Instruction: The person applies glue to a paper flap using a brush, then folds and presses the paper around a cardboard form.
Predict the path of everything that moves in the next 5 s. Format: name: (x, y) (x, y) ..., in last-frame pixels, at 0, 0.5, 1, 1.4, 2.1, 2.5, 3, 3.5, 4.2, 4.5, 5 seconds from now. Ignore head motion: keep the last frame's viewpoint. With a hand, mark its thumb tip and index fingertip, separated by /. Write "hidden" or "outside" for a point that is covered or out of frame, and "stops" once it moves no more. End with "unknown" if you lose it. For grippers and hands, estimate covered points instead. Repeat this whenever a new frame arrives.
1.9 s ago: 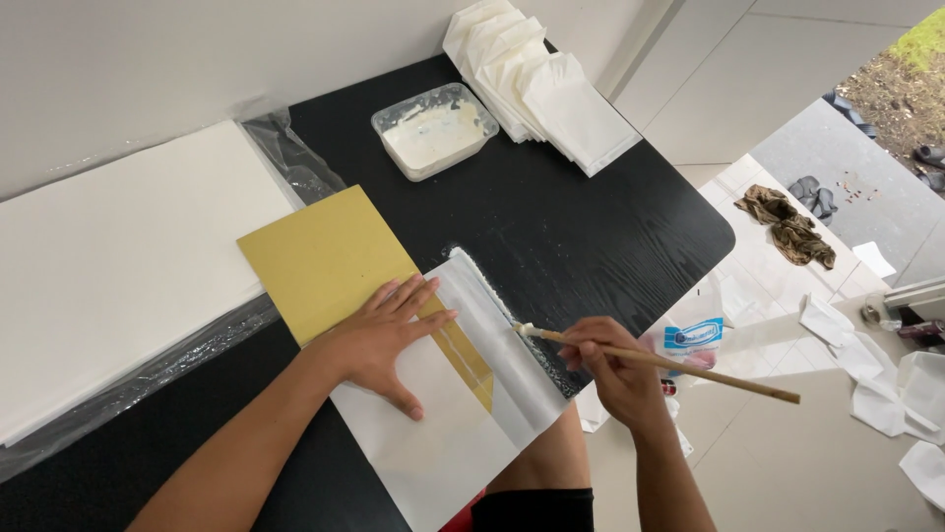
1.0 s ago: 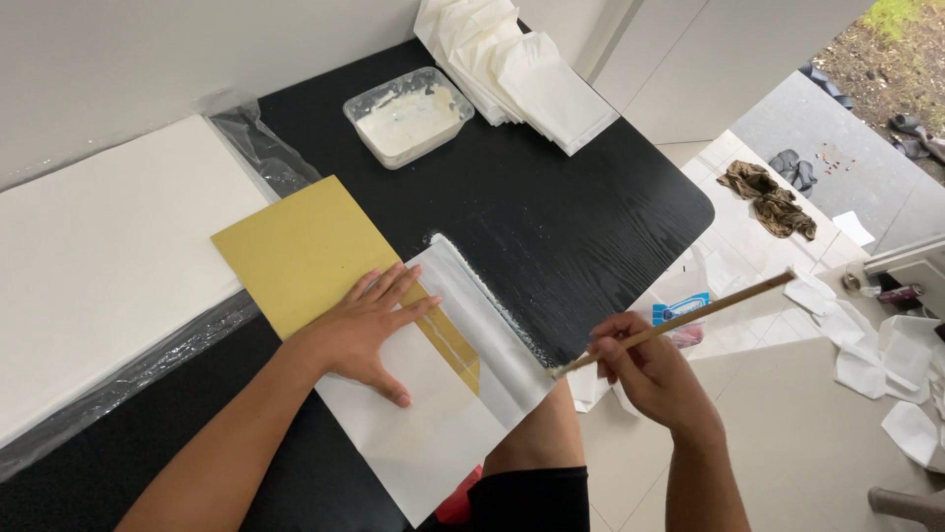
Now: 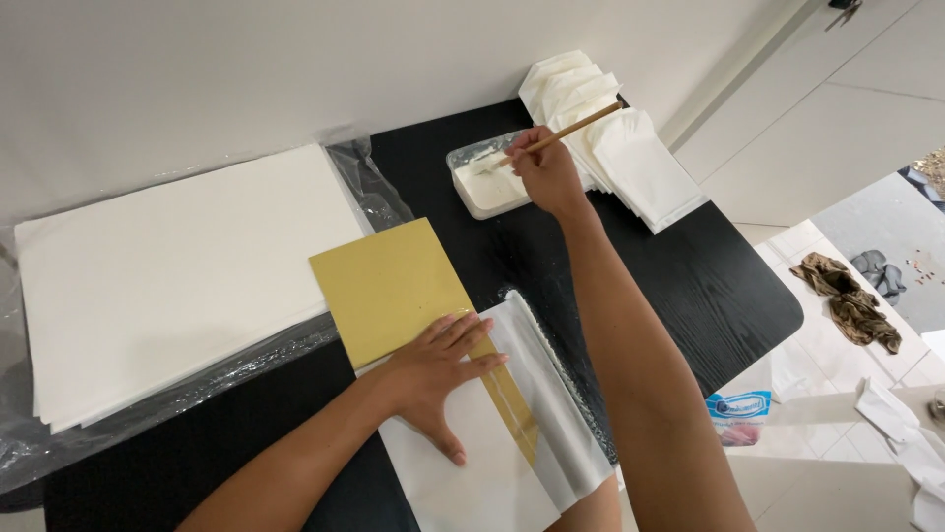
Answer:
wooden-handled glue brush: (549, 139) (696, 240) (742, 467) (753, 478) (744, 460) (727, 476) (763, 480) (717, 453) (610, 340) (630, 354) (677, 391)
right hand: (519, 150)/(517, 149) (625, 233)/(626, 226) (666, 444)/(656, 421) (666, 440)/(649, 424) (656, 431)/(641, 421) (650, 459)/(644, 466) (657, 448)/(645, 453) (661, 465)/(655, 475) (553, 320)/(543, 319) (570, 344)/(562, 337) (616, 402)/(602, 399)

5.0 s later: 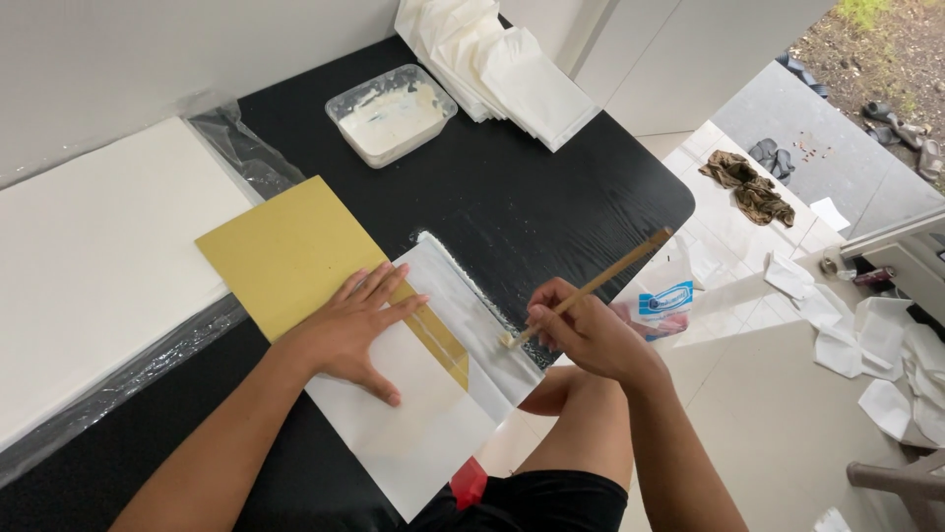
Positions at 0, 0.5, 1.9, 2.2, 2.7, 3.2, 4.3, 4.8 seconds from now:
wooden-handled glue brush: (588, 287) (578, 282) (529, 258) (540, 282) (549, 240) (528, 218) (615, 230) (529, 244)
right hand: (535, 311)/(524, 312) (543, 319)/(535, 330) (503, 291)/(509, 311) (524, 315)/(525, 337) (483, 247)/(474, 257) (479, 234)/(471, 247) (546, 276)/(531, 275) (459, 243)/(461, 243)

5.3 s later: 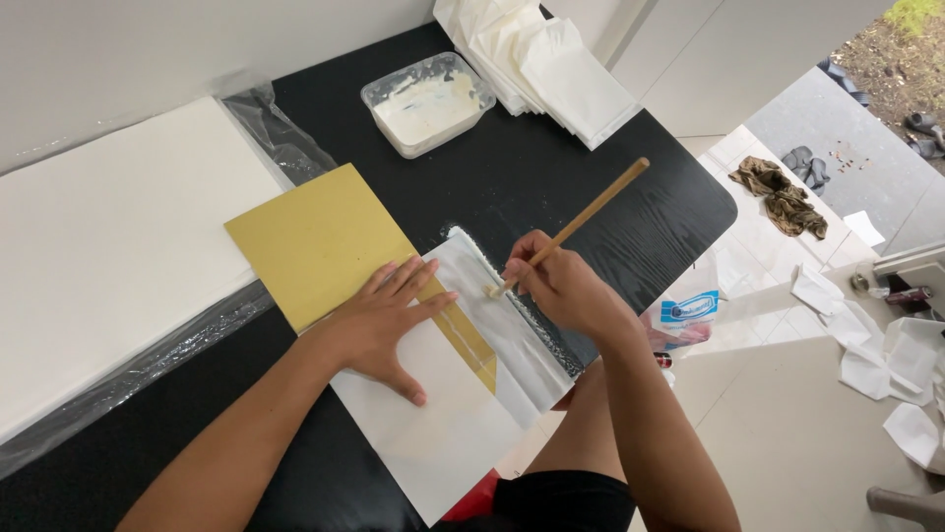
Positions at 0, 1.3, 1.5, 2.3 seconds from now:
wooden-handled glue brush: (569, 229) (598, 250) (568, 226) (565, 210)
right hand: (508, 265)/(510, 268) (517, 251)/(508, 256) (493, 230)/(487, 232) (511, 245)/(511, 265)

